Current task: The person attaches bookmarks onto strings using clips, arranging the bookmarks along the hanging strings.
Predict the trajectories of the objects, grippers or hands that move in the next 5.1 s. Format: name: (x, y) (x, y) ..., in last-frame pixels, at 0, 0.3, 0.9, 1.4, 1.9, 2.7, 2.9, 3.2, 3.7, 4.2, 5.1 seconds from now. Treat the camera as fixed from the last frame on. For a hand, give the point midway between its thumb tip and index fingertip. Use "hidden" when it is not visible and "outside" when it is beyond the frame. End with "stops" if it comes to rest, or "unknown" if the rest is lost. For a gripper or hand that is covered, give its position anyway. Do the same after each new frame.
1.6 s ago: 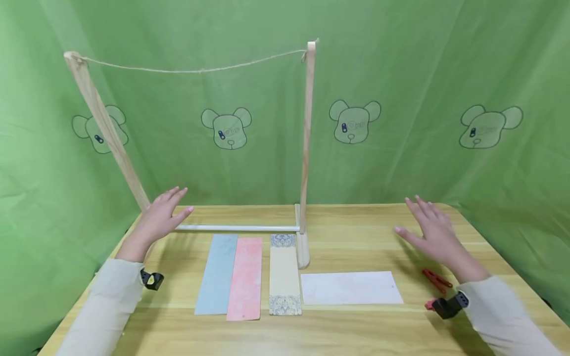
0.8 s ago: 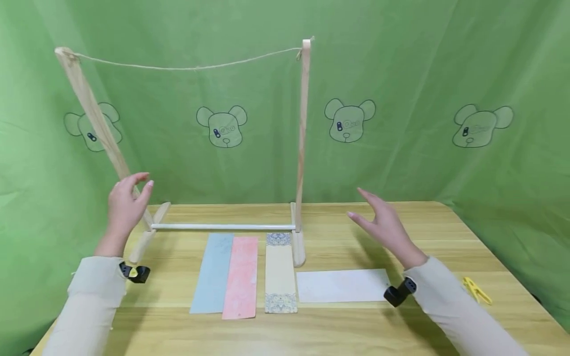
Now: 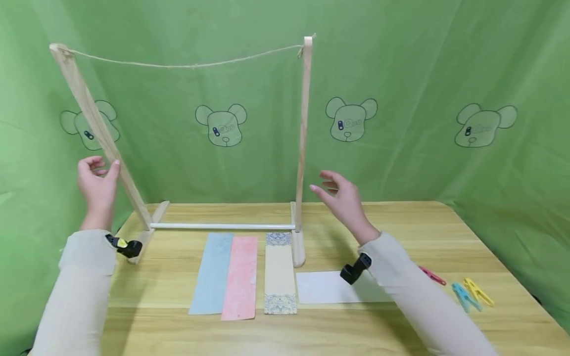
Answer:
wooden rack with string: (223, 226) (223, 226) (222, 227) (222, 226) (227, 226) (237, 226) (242, 226) (252, 226) (267, 225) (278, 226) (288, 225)
left hand: (129, 158) (130, 157) (128, 153) (131, 155) (134, 156) (146, 158) (151, 159) (164, 159) (183, 157) (198, 156) (209, 155)
right hand: (329, 180) (318, 164) (311, 155) (313, 155) (320, 154) (335, 154) (340, 154) (354, 154) (372, 153) (387, 153) (398, 153)

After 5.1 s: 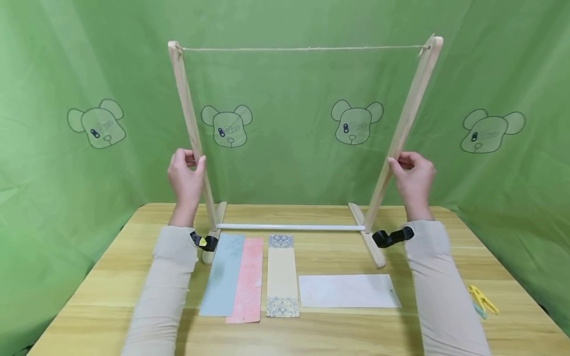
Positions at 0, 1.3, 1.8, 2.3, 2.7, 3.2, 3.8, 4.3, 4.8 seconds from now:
left hand: (214, 155) (220, 229) (226, 259) (228, 274) (230, 276) (229, 278) (228, 278) (230, 282) (229, 284)
right hand: (404, 157) (429, 217) (442, 237) (454, 248) (467, 257) (472, 270) (451, 273) (447, 275) (447, 283)

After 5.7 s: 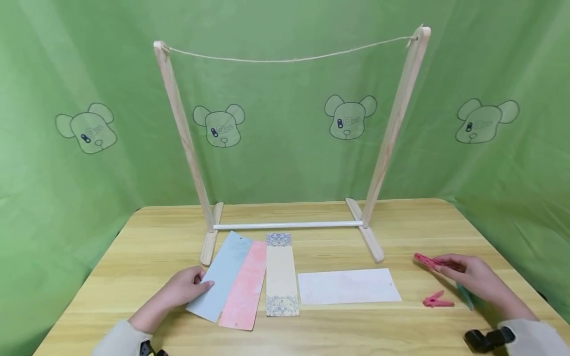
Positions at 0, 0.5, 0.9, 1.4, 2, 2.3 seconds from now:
light blue bookmark: (220, 276) (220, 273) (224, 260) (240, 238) (255, 217) (253, 208)
red clothespin: (428, 262) (412, 242) (391, 233) (354, 226) (319, 200) (308, 178)
left hand: (224, 282) (221, 275) (225, 264) (236, 247) (250, 230) (250, 222)
right hand: (446, 262) (432, 239) (409, 224) (370, 215) (333, 191) (322, 169)

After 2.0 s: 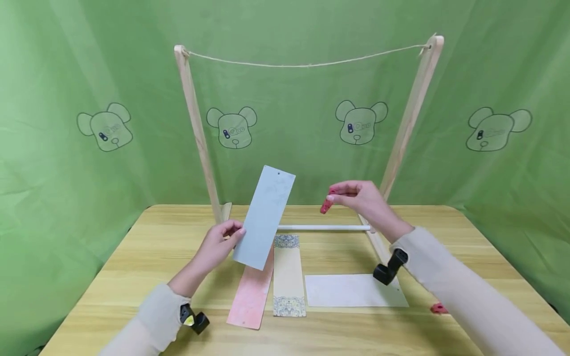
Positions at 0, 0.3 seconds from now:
red clothespin: (328, 203) (317, 181)
right hand: (343, 194) (332, 173)

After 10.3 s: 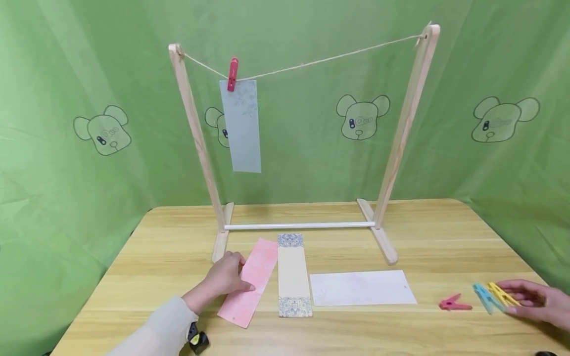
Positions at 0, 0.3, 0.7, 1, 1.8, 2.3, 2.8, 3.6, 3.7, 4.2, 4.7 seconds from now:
pink bookmark: (250, 282) (249, 282) (249, 281) (248, 281) (244, 277) (241, 266) (251, 246) (270, 217) (271, 213) (278, 195) (283, 172)
yellow clothespin: hidden (503, 295) (494, 285) (490, 280) (480, 257) (448, 236) (411, 218) (366, 179) (362, 173) (342, 143) (328, 108)
left hand: (264, 276) (263, 277) (262, 277) (262, 277) (254, 263) (248, 252) (254, 237) (271, 211) (271, 208) (277, 192) (282, 171)

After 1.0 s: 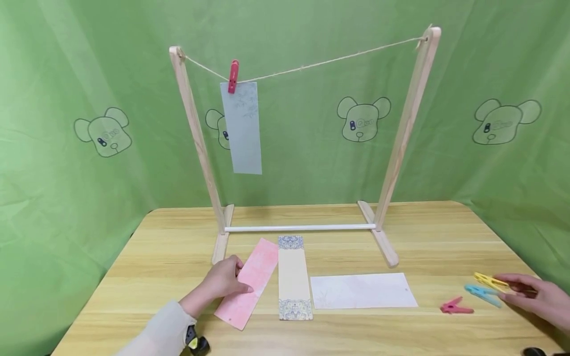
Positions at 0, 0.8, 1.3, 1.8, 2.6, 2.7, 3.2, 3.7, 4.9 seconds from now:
pink bookmark: (248, 283) (244, 279) (241, 268) (251, 248) (270, 219) (271, 215) (278, 197) (283, 173) hidden
yellow clothespin: (492, 283) (482, 259) (450, 238) (412, 220) (367, 182) (362, 175) (343, 145) (329, 110) hidden
left hand: (262, 279) (254, 265) (248, 254) (254, 239) (271, 213) (272, 210) (278, 194) (282, 173) unknown
right hand: (507, 283) (501, 264) (475, 239) (436, 218) (386, 175) (381, 169) (358, 138) (344, 104) unknown

